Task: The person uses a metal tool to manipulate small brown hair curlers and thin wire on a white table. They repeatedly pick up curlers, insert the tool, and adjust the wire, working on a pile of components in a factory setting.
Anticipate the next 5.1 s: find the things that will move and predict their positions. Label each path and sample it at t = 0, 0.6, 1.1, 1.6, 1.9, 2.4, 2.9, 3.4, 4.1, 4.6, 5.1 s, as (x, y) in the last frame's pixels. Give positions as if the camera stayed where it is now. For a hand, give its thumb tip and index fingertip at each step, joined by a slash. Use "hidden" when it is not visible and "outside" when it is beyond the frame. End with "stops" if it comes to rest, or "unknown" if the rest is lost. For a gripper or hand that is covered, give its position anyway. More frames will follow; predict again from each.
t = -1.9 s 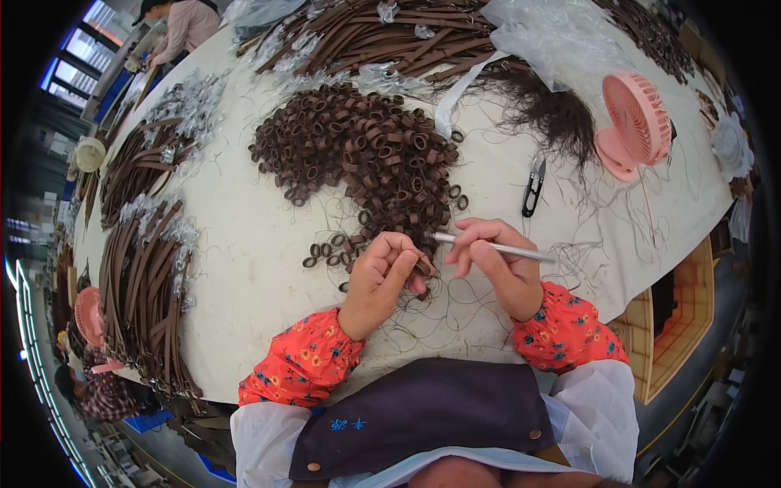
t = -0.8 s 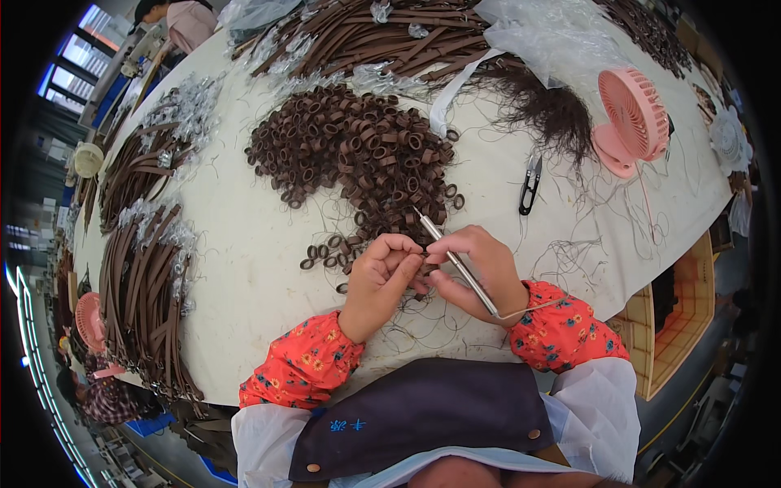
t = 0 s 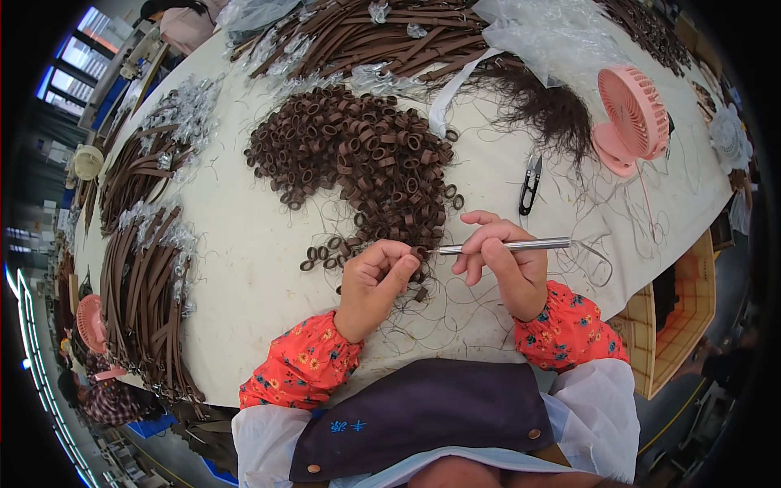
silver metal pen tool with cord: (503, 246) (487, 260) (517, 231) (512, 231) (512, 235) (467, 259) (472, 260) (467, 256) (452, 271) (499, 235) (490, 239)
small brown loop: hidden hidden hidden hidden (370, 234) (433, 267) (439, 269) (436, 264) (424, 265) stops
left hand: (411, 259)/(414, 258) (413, 260)/(415, 261) (399, 256)/(402, 253) (364, 252)/(366, 237) (374, 244)/(375, 230) (426, 280)/(425, 258) (421, 278)/(424, 267) (418, 271)/(423, 258) (412, 260)/(416, 254) (406, 261)/(407, 257) (407, 262)/(410, 258)
right hand: (492, 242)/(471, 251) (469, 261)/(456, 262) (505, 224)/(485, 228) (501, 223)/(479, 229) (498, 230)/(476, 228) (440, 281)/(443, 248) (448, 274)/(449, 249) (441, 271)/(445, 241) (436, 277)/(433, 262) (486, 234)/(462, 247) (478, 238)/(456, 249)

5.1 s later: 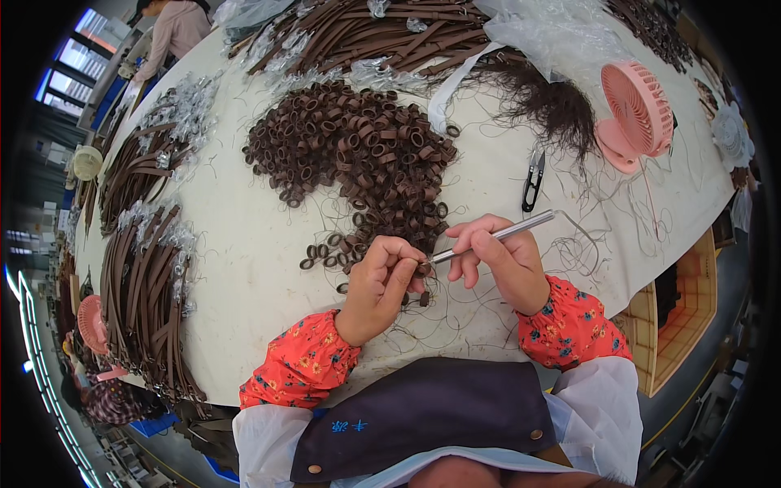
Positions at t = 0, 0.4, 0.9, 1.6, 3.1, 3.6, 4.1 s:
silver metal pen tool with cord: (493, 237) (493, 244) (473, 261) (465, 261) (473, 249) (487, 242) (499, 253)
small brown loop: (423, 268) (423, 267) (442, 258) (429, 268) (434, 257) (420, 250) (417, 248)
left hand: (408, 260)/(412, 256) (409, 261)/(411, 255) (397, 248)/(403, 230) (413, 258)/(418, 254) (419, 264)/(428, 247) (412, 255)/(413, 251) (409, 254)/(408, 249)
right hand: (481, 236)/(458, 247) (466, 249)/(459, 242) (454, 263)/(451, 245) (448, 269)/(447, 249) (449, 266)/(451, 234) (470, 239)/(459, 223) (481, 252)/(465, 257)

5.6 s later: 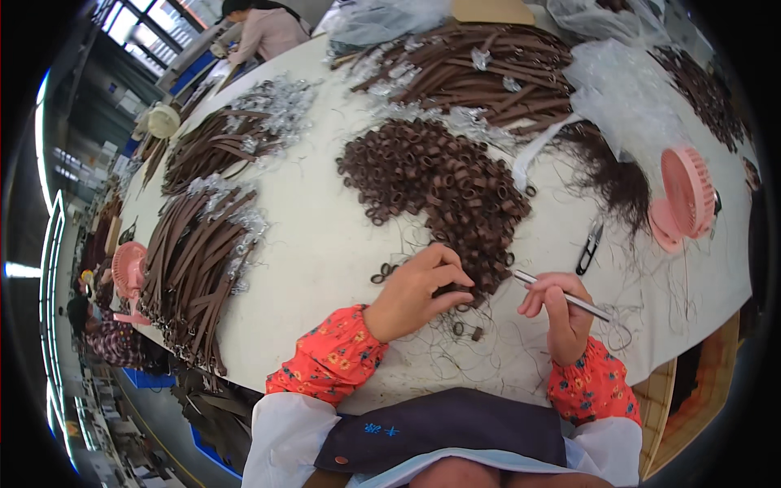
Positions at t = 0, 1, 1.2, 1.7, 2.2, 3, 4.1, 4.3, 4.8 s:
silver metal pen tool with cord: (561, 294) (533, 305) (537, 300) (537, 305) (526, 308) (552, 298) stops
small brown loop: hidden (504, 305) (508, 301) (508, 307) (497, 309) (486, 311) stops
left hand: (466, 298)/(470, 282) (493, 308)/(492, 309) (492, 296)/(496, 284) (495, 306)/(495, 305) (487, 300)/(489, 300) (476, 298)/(479, 298) (473, 294)/(474, 294) stops
right hand: (550, 290)/(537, 287) (511, 312)/(515, 297) (515, 304)/(521, 290) (516, 308)/(521, 296) (506, 313)/(512, 298) (545, 296)/(525, 303) stops

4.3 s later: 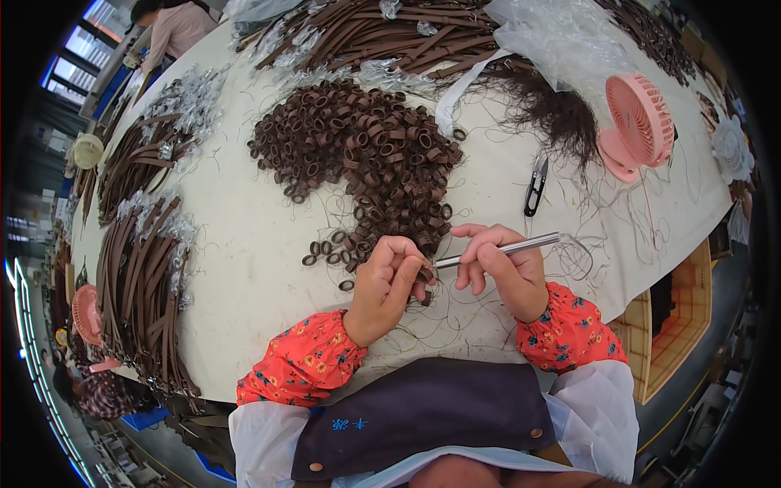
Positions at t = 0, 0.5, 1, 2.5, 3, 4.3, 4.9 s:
silver metal pen tool with cord: (497, 250) (496, 250) (474, 249) (498, 260) (522, 238) (465, 261) (473, 256)
small brown loop: (426, 273) (425, 272) (438, 261) (426, 254) (396, 242) hidden hidden
left hand: (414, 257)/(415, 256) (413, 256)/(414, 255) (429, 264)/(434, 247) (419, 259)/(419, 260) (392, 247)/(385, 249) (427, 265)/(430, 263) (428, 263)/(429, 258)
right hand: (488, 250)/(467, 257) (487, 251)/(467, 257) (449, 271)/(453, 236) (487, 261)/(472, 263) (516, 231)/(493, 238) (445, 272)/(448, 254) (447, 270)/(454, 249)

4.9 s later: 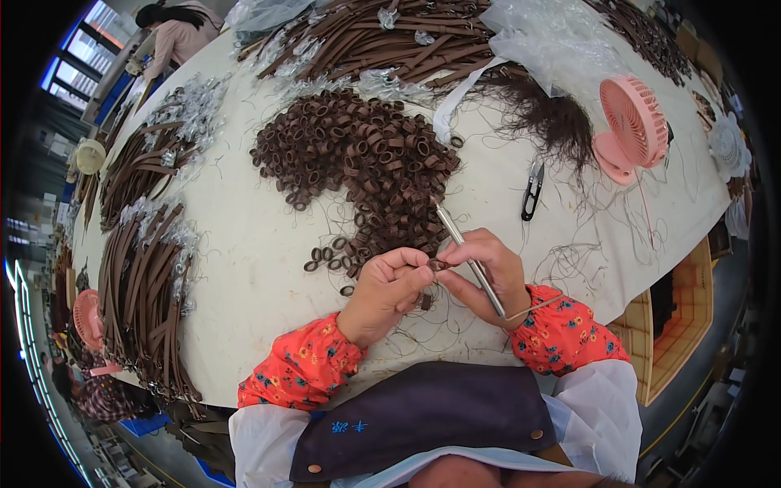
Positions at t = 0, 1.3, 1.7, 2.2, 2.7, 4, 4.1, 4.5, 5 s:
silver metal pen tool with cord: (471, 260) (511, 237) (512, 235) (472, 257) (473, 261) (492, 252) (493, 252) (461, 272) (499, 250)
left hand: (427, 268)/(428, 263) (351, 249)/(353, 242) (407, 278)/(428, 264) (427, 284)/(428, 279) (428, 276)/(431, 271) (411, 260)/(412, 257) (411, 259)/(412, 256) (416, 262)/(417, 258) (410, 257)/(409, 256)
right hand: (445, 274)/(452, 253) (503, 231)/(482, 236) (506, 229)/(485, 233) (453, 271)/(449, 254) (449, 277)/(454, 263) (480, 253)/(458, 256) (481, 255)/(457, 257) (437, 283)/(439, 258) (488, 251)/(465, 252)

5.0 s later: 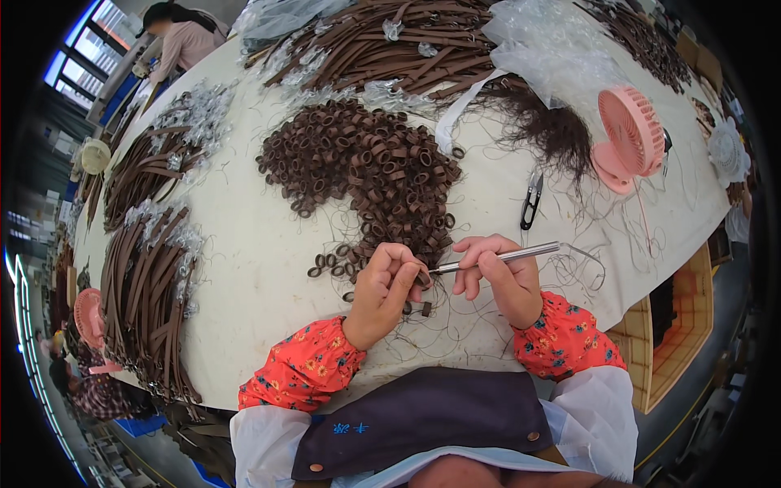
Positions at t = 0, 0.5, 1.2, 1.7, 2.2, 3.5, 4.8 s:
silver metal pen tool with cord: (498, 257) (490, 261) (475, 266) (503, 252) (496, 266) (505, 238) (468, 274)
small brown loop: (423, 278) (424, 279) (436, 271) (424, 260) (424, 260) hidden hidden
left hand: (411, 264)/(410, 264) (412, 265)/(411, 264) (424, 270)/(427, 254) (416, 264)/(418, 264) (418, 264)/(419, 263) (409, 285)/(410, 266) (427, 293)/(424, 266)
right hand: (487, 259)/(464, 260) (477, 264)/(456, 266) (449, 276)/(454, 244) (490, 250)/(473, 241) (480, 264)/(463, 268) (490, 233)/(472, 232) (444, 285)/(443, 268)

